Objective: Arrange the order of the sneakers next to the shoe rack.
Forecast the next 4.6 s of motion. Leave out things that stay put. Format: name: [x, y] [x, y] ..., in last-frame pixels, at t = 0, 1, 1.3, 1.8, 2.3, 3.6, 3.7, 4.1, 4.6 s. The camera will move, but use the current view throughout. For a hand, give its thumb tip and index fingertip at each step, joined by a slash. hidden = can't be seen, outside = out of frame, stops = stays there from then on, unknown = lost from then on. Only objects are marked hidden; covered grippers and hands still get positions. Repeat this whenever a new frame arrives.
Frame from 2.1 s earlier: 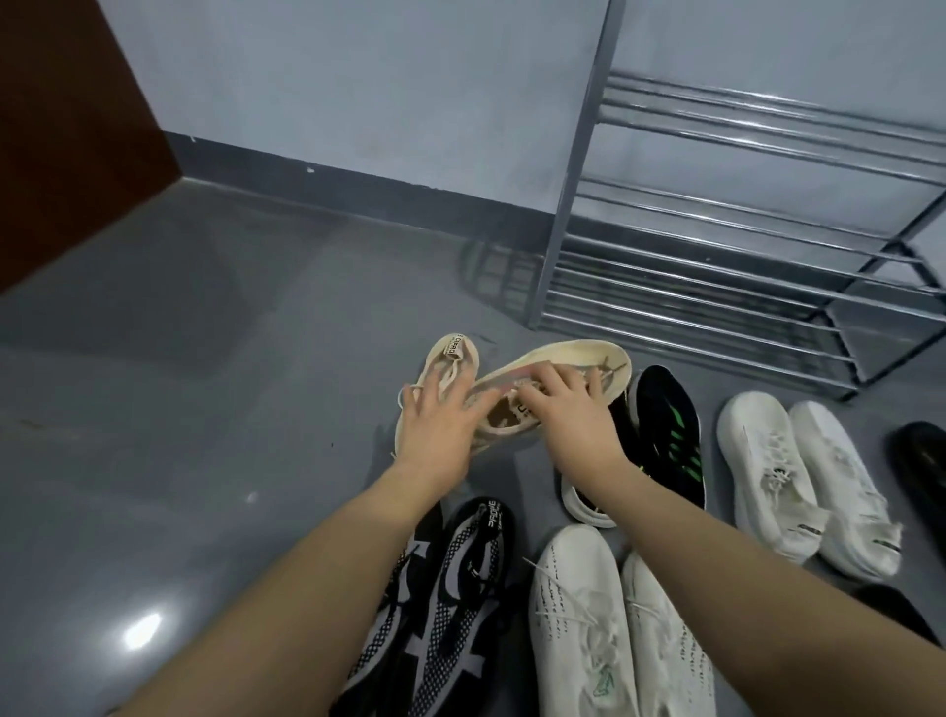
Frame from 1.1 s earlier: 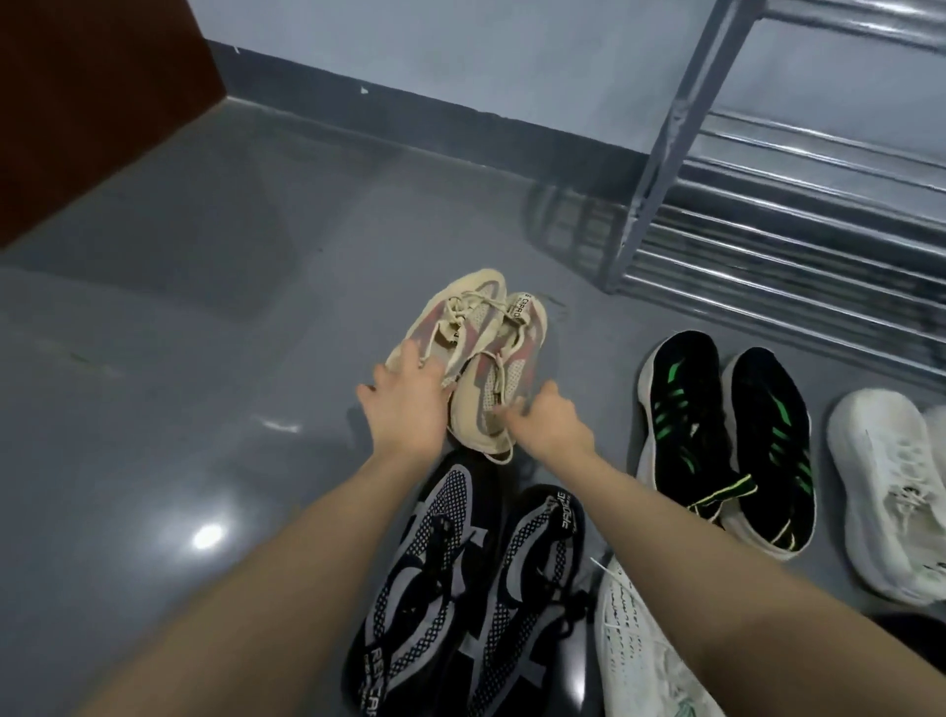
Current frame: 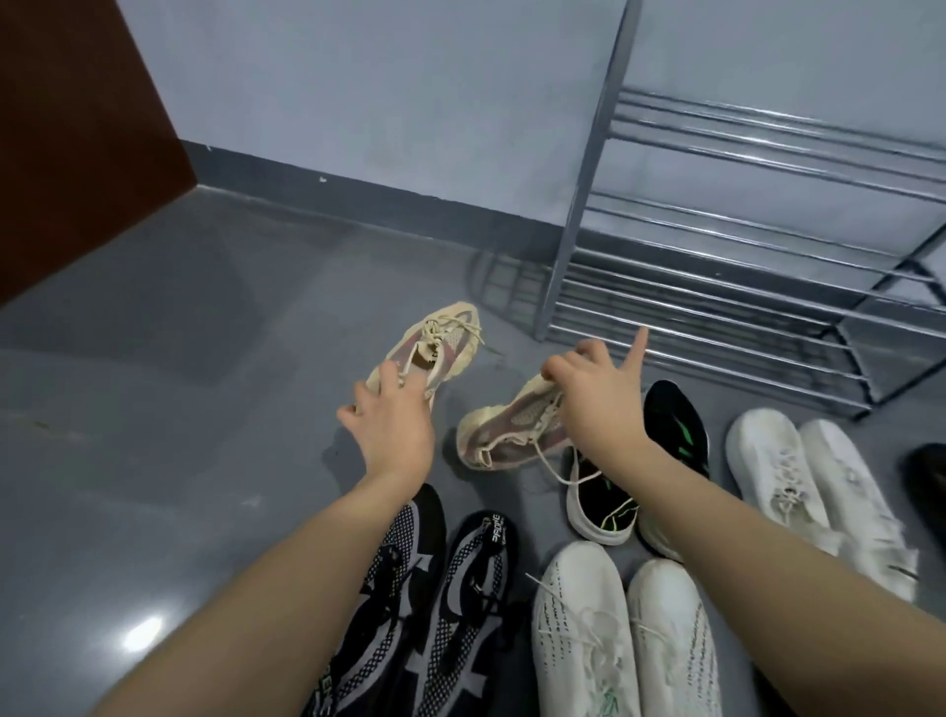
beige and pink sneaker: [424, 355] [445, 394] [449, 400] [448, 404] [463, 396] [459, 396] [462, 399] [463, 397] [444, 402]
beige and pink sneaker: [520, 423] [565, 399] [558, 400] [529, 417] [522, 414] stops
left hand: [408, 400]/[414, 387] [418, 439]/[428, 413] [434, 440]/[436, 419] [416, 457]/[445, 419] [427, 443]/[457, 419] [457, 437]/[453, 395] [467, 432]/[453, 382] [437, 433]/[432, 408] [391, 505]/[387, 476]
right hand: [579, 393]/[557, 385] [530, 441]/[518, 416] [536, 444]/[516, 423] [471, 476]/[506, 427] [484, 469]/[503, 443] [496, 439]/[502, 418] [495, 427]/[496, 406] [477, 413]/[477, 400] [432, 530]/[442, 486]

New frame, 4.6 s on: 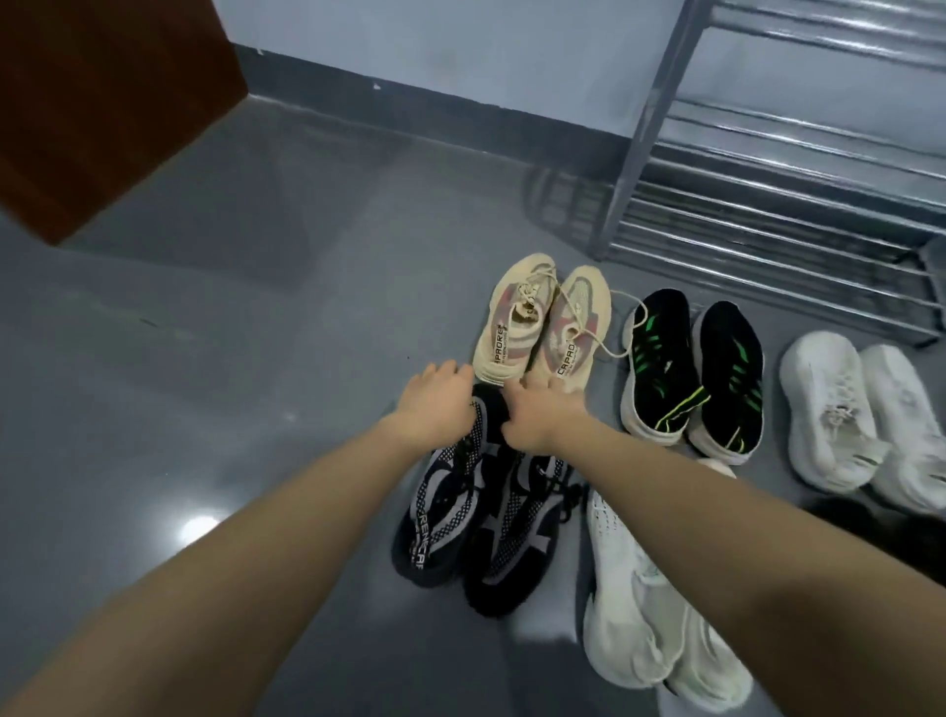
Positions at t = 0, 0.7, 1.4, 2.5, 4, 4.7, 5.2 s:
black and gray knit sneaker: [520, 525] [515, 491] [424, 365] [397, 428] [480, 455] [446, 452] [463, 463]
black and gray knit sneaker: [449, 492] [449, 492] [449, 492] [457, 480] [542, 514] [527, 500] [531, 505]
left hand: [469, 396]/[463, 374] [487, 413]/[486, 346] [428, 385]/[400, 343] [366, 478]/[358, 446] [442, 549]/[462, 514] [425, 545]/[443, 518] [433, 554]/[459, 522]
right hand: [505, 420]/[510, 386] [516, 407]/[504, 364] [429, 354]/[417, 315] [428, 473]/[449, 467] [532, 504]/[548, 493] [521, 494]/[534, 481] [516, 497]/[530, 487]

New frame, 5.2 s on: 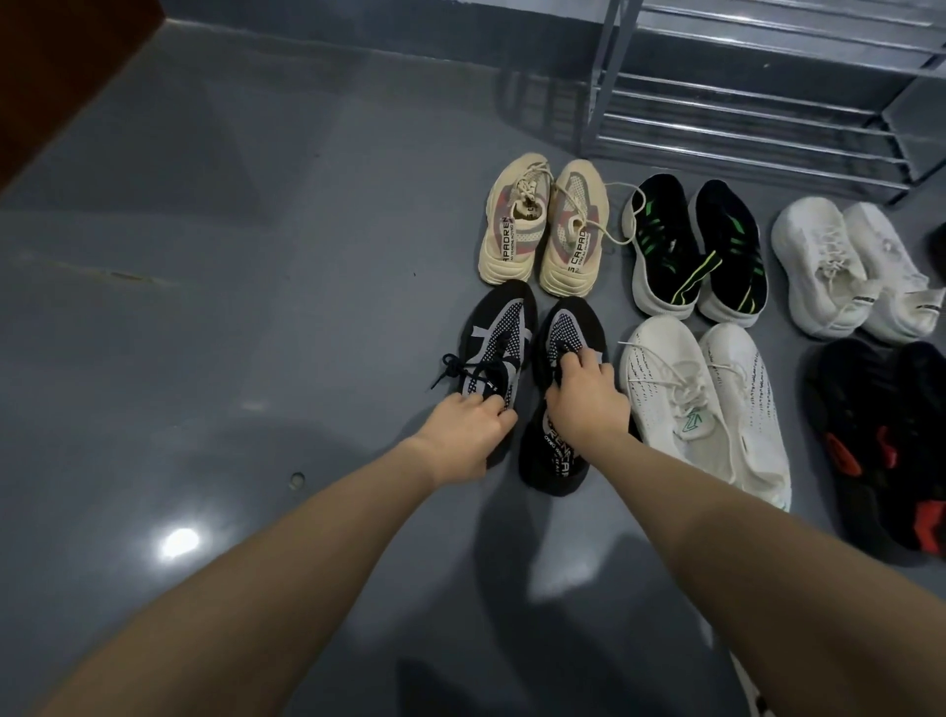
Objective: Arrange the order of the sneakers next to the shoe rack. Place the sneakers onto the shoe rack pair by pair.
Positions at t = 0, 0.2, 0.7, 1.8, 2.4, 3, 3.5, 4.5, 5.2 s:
beige and pink sneaker: [514, 219] [514, 219] [514, 219] [532, 194] [521, 204] [533, 191] [651, 124] [652, 76] [637, 78]
beige and pink sneaker: [575, 228] [575, 228] [575, 228] [583, 214] [575, 217] [593, 206] [712, 151] [713, 85] [690, 85]
left hand: [487, 442]/[506, 410] [504, 439]/[505, 399] [529, 271]/[521, 268] [545, 215]/[531, 195] [540, 228]/[542, 228] [538, 230]/[552, 215] [642, 185]/[660, 159] [651, 130]/[667, 93] [640, 127]/[638, 100]
right hand: [556, 379]/[566, 370] [555, 362]/[580, 355] [583, 261]/[583, 267] [590, 227]/[594, 226] [564, 250]/[556, 243] [597, 261]/[592, 225] [694, 212]/[700, 176] [721, 137]/[706, 102] [682, 134]/[674, 100]

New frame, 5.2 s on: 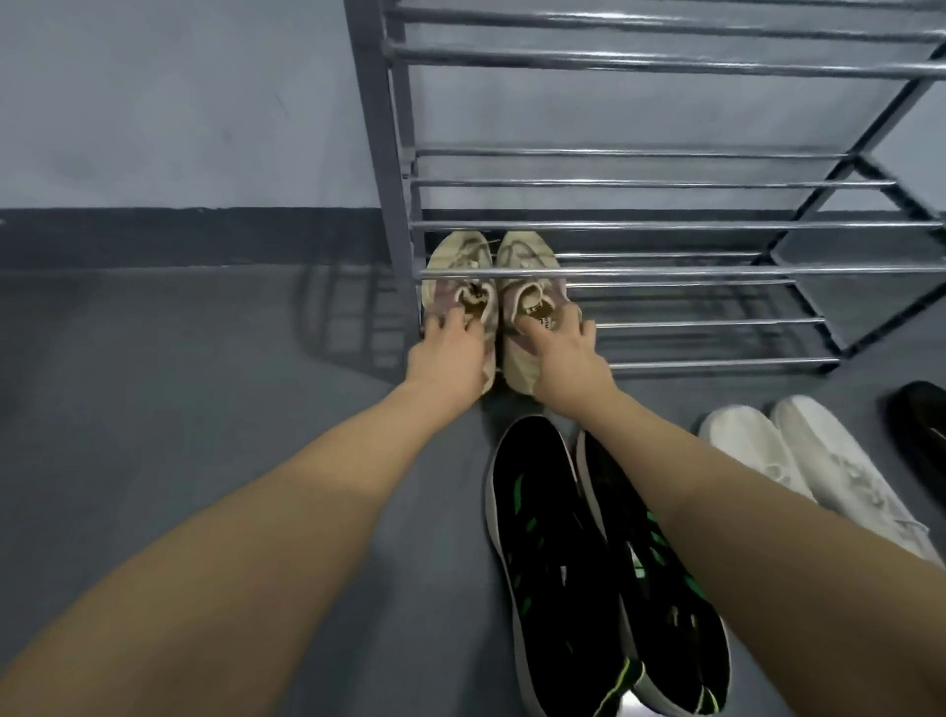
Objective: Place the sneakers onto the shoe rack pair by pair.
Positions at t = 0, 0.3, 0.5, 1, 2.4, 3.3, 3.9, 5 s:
black sneaker with green stripes: [559, 569] [559, 569] [559, 569] [559, 569] [547, 562] [529, 546] [528, 551] [615, 531]
black sneaker with green stripes: [662, 584] [662, 584] [662, 584] [662, 584] [672, 592] [671, 605] [667, 594] [786, 620]
left hand: [479, 368]/[469, 324] [464, 368]/[460, 333] [457, 361]/[458, 330] [466, 360]/[466, 324] [615, 701]/[616, 626] [516, 641]/[535, 573] [489, 682]/[536, 612] [551, 687]/[588, 663]
right hand: [539, 370]/[517, 320] [537, 387]/[517, 335] [534, 388]/[511, 345] [530, 391]/[505, 342] [640, 661]/[620, 611] [702, 715]/[677, 680] outside/[665, 644] outside

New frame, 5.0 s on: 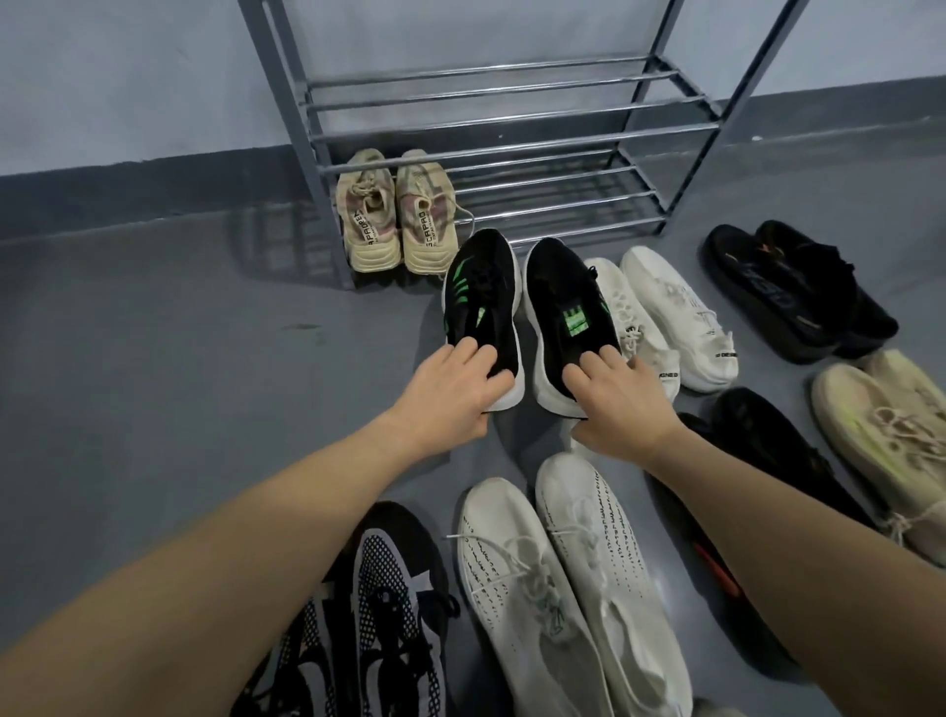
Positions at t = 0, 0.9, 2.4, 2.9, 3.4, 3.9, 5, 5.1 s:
black sneaker with green stripes: [482, 313] [459, 177] [499, 189] [490, 192] [484, 193] [492, 201] stops
black sneaker with green stripes: [571, 322] [538, 205] [548, 195] [541, 196] [532, 197] stops
white sneaker with black heel label: [636, 328] [636, 328] [636, 328] [636, 328] [636, 328] [636, 328] [578, 341] [573, 330]
white sneaker with black heel label: [680, 318] [680, 318] [680, 318] [680, 318] [680, 318] [680, 318] [658, 318] [654, 318]
left hand: [457, 416]/[475, 393] [449, 245]/[464, 230] [515, 253]/[517, 213] [498, 240]/[498, 221] [510, 258]/[497, 219] [566, 249]/[552, 209] [653, 341]/[647, 332] [643, 329]/[644, 319]
right hand: [603, 446]/[593, 402] [535, 274]/[530, 238] [563, 251]/[543, 215] [551, 248]/[533, 230] [542, 253]/[530, 219] [604, 254]/[598, 223] [677, 352]/[678, 332] [670, 346]/[671, 326]

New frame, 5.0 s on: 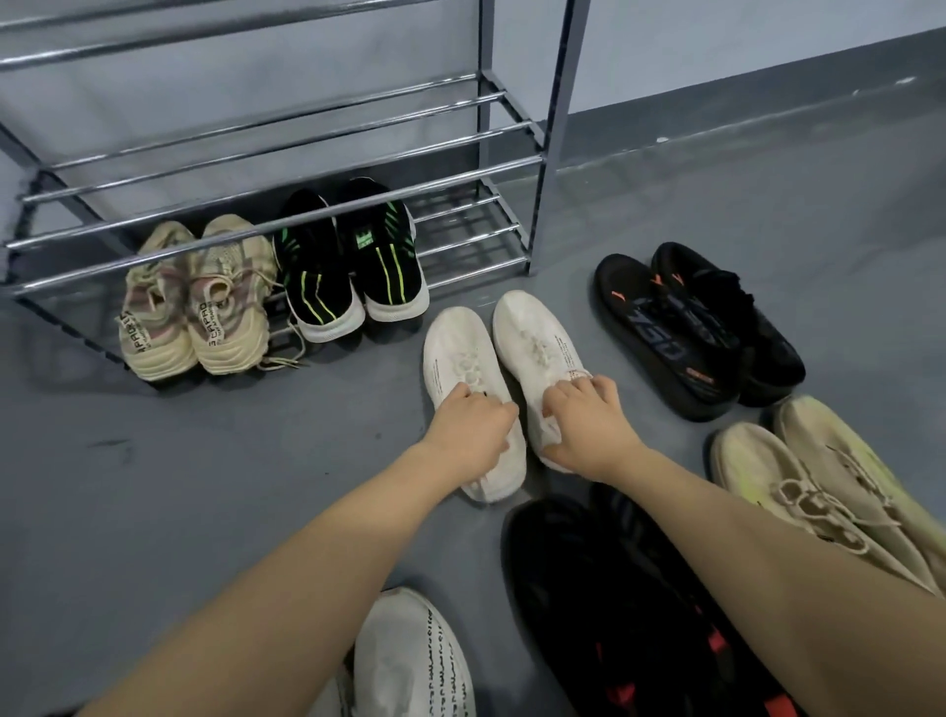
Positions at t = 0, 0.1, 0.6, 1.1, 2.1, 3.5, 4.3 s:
white sneaker with black heel label: [471, 399] [465, 387] [457, 381] [458, 383] [435, 279] outside outside
white sneaker with black heel label: [544, 374] [537, 375] [533, 376] [532, 377] [544, 280] [104, 181] [102, 183]
left hand: [506, 428]/[502, 414] [492, 414]/[496, 399] [472, 460]/[466, 405] [475, 458]/[488, 424] [413, 398]/[427, 345] [38, 293]/[6, 183] [27, 282]/[41, 206]
right hand: [539, 435]/[543, 407] [529, 430]/[532, 402] [522, 470]/[537, 407] [538, 461]/[536, 425] [501, 371]/[517, 316] [129, 276]/[98, 205] [139, 272]/[110, 226]

